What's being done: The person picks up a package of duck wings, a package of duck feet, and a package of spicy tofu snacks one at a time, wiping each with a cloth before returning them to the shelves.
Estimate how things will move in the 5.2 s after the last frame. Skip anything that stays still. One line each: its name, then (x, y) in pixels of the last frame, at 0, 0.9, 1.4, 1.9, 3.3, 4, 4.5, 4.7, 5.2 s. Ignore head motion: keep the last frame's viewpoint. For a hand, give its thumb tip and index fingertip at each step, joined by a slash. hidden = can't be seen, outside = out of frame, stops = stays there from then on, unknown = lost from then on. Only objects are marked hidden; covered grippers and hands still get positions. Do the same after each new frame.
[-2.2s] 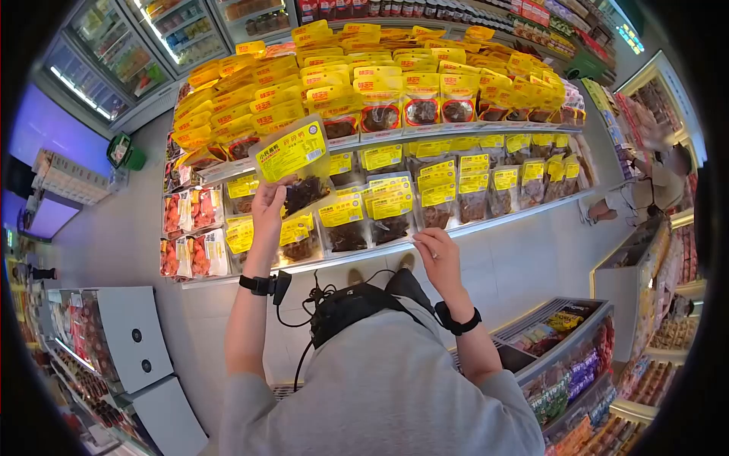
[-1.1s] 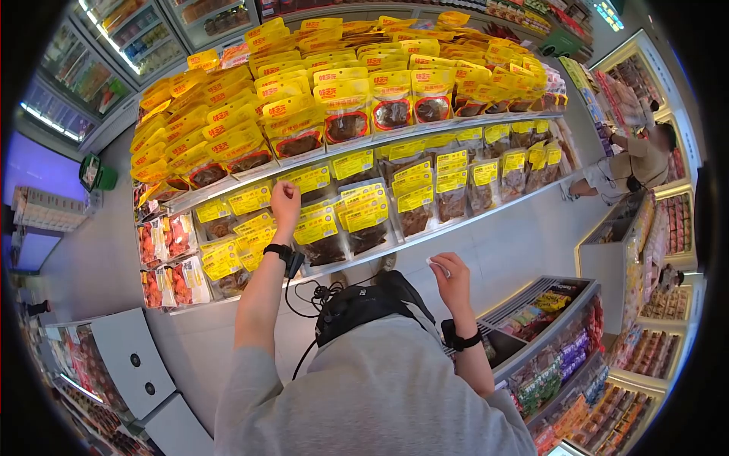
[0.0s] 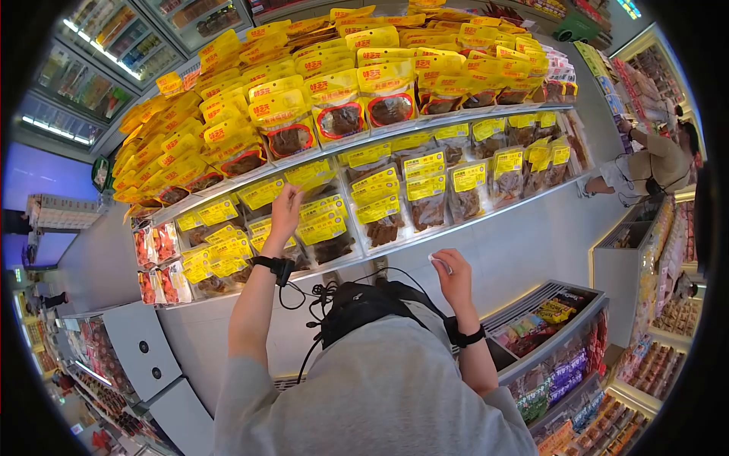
yellow-labeled clear pack of chopped duck: (312, 180) (336, 227) (319, 215) (318, 239) (254, 272) (183, 389) (244, 409) (251, 409) (227, 318)
small white cloth: (435, 260) (379, 241) (357, 264) (332, 277) (325, 263) (330, 322) (330, 314) (330, 312) (330, 305)
left hand: (303, 193)/(298, 196) (321, 234)/(322, 216) (310, 236)/(317, 212) (313, 262)/(314, 233) (246, 290)/(251, 269) (190, 405)/(188, 395) (244, 420)/(242, 414) (252, 422)/(250, 415) (228, 336)/(227, 325)
right hand: (437, 262)/(437, 256) (381, 239)/(373, 234) (377, 267)/(364, 261) (350, 279)/(336, 280) (345, 261)/(330, 259) (333, 318)/(329, 320) (336, 329)/(334, 338) (337, 331)/(334, 339) (336, 299)/(328, 308)

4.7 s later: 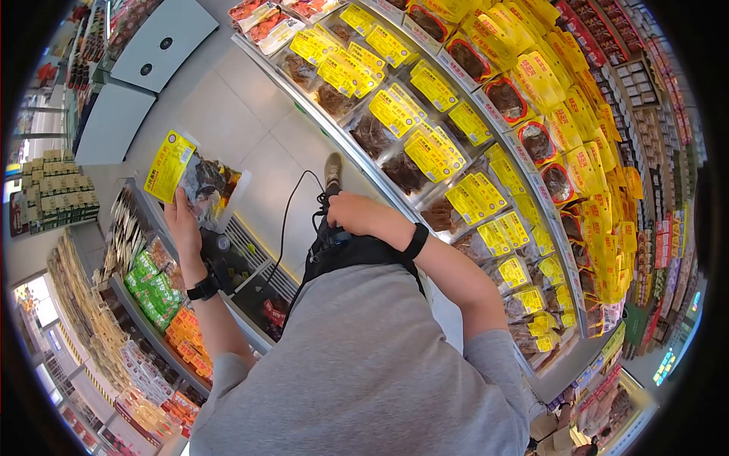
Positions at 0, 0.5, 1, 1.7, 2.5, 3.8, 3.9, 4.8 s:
yellow-labeled clear pack of chopped duck: (194, 179) (319, 98) (483, 132) (471, 131) stops
left hand: (178, 189)/(184, 181) (297, 107)/(307, 101) (482, 122)/(483, 118) (389, 169)/(392, 169) (349, 241)/(369, 225) (341, 232)/(340, 227) (333, 237)/(330, 236) (389, 223)/(406, 227)
right hand: (346, 225)/(334, 226) (389, 209)/(375, 205) (467, 269)/(466, 262) (468, 264)/(468, 256) (454, 260)/(451, 252) (453, 254)/(449, 245) stops

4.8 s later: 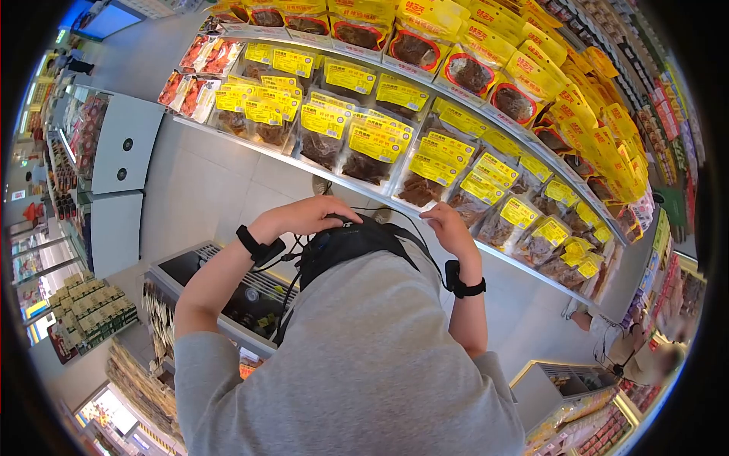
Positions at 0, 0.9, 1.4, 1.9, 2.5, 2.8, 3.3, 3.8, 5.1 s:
left hand: (342, 226)/(360, 223) (364, 222)/(367, 214) (337, 251)/(332, 240) (331, 266)/(335, 259) (333, 248)/(331, 240) (345, 248)/(343, 236) (336, 250)/(334, 245) (331, 238)/(334, 232) (424, 176)/(425, 160)
right hand: (431, 224)/(424, 218) (428, 233)/(421, 226) (426, 237)/(420, 231) (427, 237)/(421, 230) (430, 231)/(424, 225) (428, 228)/(421, 223) (429, 230)/(422, 224) (431, 232)/(426, 226) (462, 333)/(464, 327)

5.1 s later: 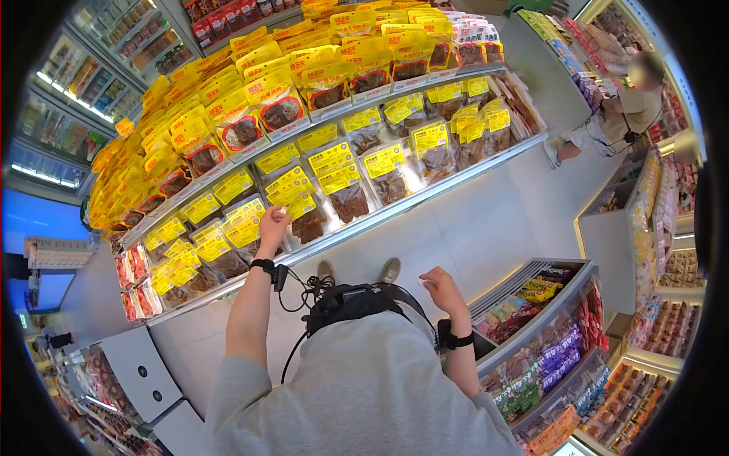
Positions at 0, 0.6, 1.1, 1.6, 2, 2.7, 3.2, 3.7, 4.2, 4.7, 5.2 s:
yellow-labeled clear pack of duck wings: (304, 217) (306, 221) (309, 215) (255, 186) (259, 185) (266, 200) (253, 197) (227, 196) (258, 203) (299, 211) (294, 203)
small white cloth: (423, 282) (431, 267) (402, 271) (383, 229) (269, 212) (241, 217) (249, 229) (249, 238) (391, 221) (407, 236) (414, 235)
left hand: (289, 218)/(281, 208) (302, 232)/(297, 224) (302, 222)/(298, 220) (243, 197)/(247, 192) (242, 207)/(247, 195) (249, 216)/(257, 207) (240, 213)/(247, 203) (218, 213)/(223, 202) (247, 206)/(251, 201) (282, 214)/(280, 204) (284, 199)/(278, 183)
right hand: (426, 284)/(422, 278) (434, 271)/(429, 267) (405, 275)/(402, 269) (383, 238)/(379, 230) (283, 229)/(265, 213) (264, 229)/(242, 214) (268, 241)/(249, 226) (267, 244)/(251, 235) (397, 224)/(393, 219) (413, 240)/(408, 234) (420, 238)/(415, 231)

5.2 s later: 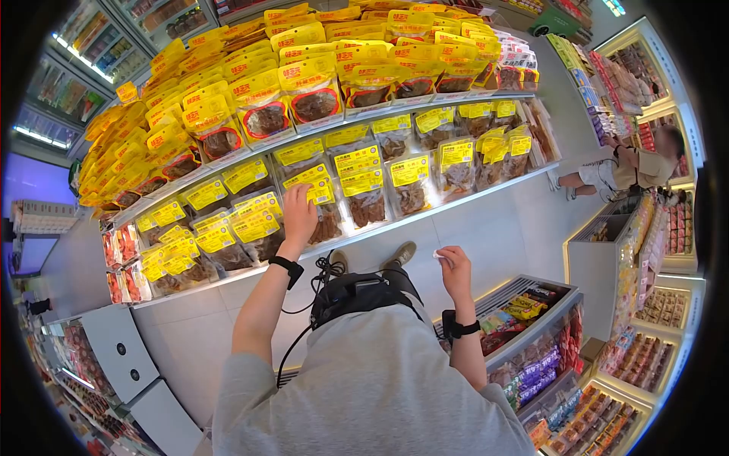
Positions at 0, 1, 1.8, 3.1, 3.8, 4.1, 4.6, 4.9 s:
yellow-labeled clear pack of duck wings: (321, 209) (317, 206) (317, 206) (317, 206) (317, 206) (318, 220) (309, 230) (298, 237)
small white cloth: (439, 255) (472, 253) (447, 249) (457, 257) (442, 246) (433, 252) (408, 254) (374, 248)
left hand: (307, 201)/(303, 182) (350, 188)/(349, 179) (301, 200)/(291, 184) (347, 214)/(341, 208) (298, 204)/(296, 194) (307, 214)/(305, 209) (309, 217)/(308, 212) (293, 215)/(295, 206)
right hand: (444, 259)/(441, 253) (476, 256)/(475, 250) (453, 253)/(450, 247) (462, 261)/(460, 255) (446, 250)/(444, 243) (438, 255)/(434, 249) (414, 258)/(410, 251) (378, 254)/(376, 245)

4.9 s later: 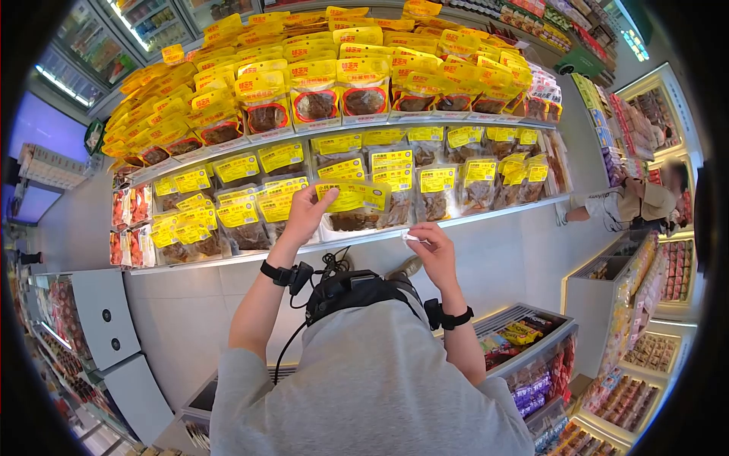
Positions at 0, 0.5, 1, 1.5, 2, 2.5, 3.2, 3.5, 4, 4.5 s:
yellow-labeled clear pack of duck wings: (353, 206) (345, 226) (343, 206) (356, 215) (329, 201) (297, 176) (346, 204) stops
small white cloth: (409, 237) (374, 239) (352, 231) (361, 193) (356, 205) (341, 233) (447, 263) (447, 260) (459, 251) (499, 230)
left hand: (338, 193)/(339, 186) (320, 195)/(330, 187) (343, 220)/(350, 199) (342, 224)/(343, 200) (314, 214)/(311, 186) (282, 187)/(280, 170) (333, 198)/(333, 192) (329, 198)/(329, 182) (346, 216)/(345, 211) (378, 218)/(375, 212)
right hand: (412, 243)/(411, 234) (378, 245)/(374, 234) (363, 244)/(360, 225) (375, 211)/(369, 188) (368, 226)/(358, 208) (357, 250)/(347, 232) (450, 266)/(450, 261) (449, 262)/(450, 257) (461, 253)/(461, 249) (500, 232)/(501, 229)

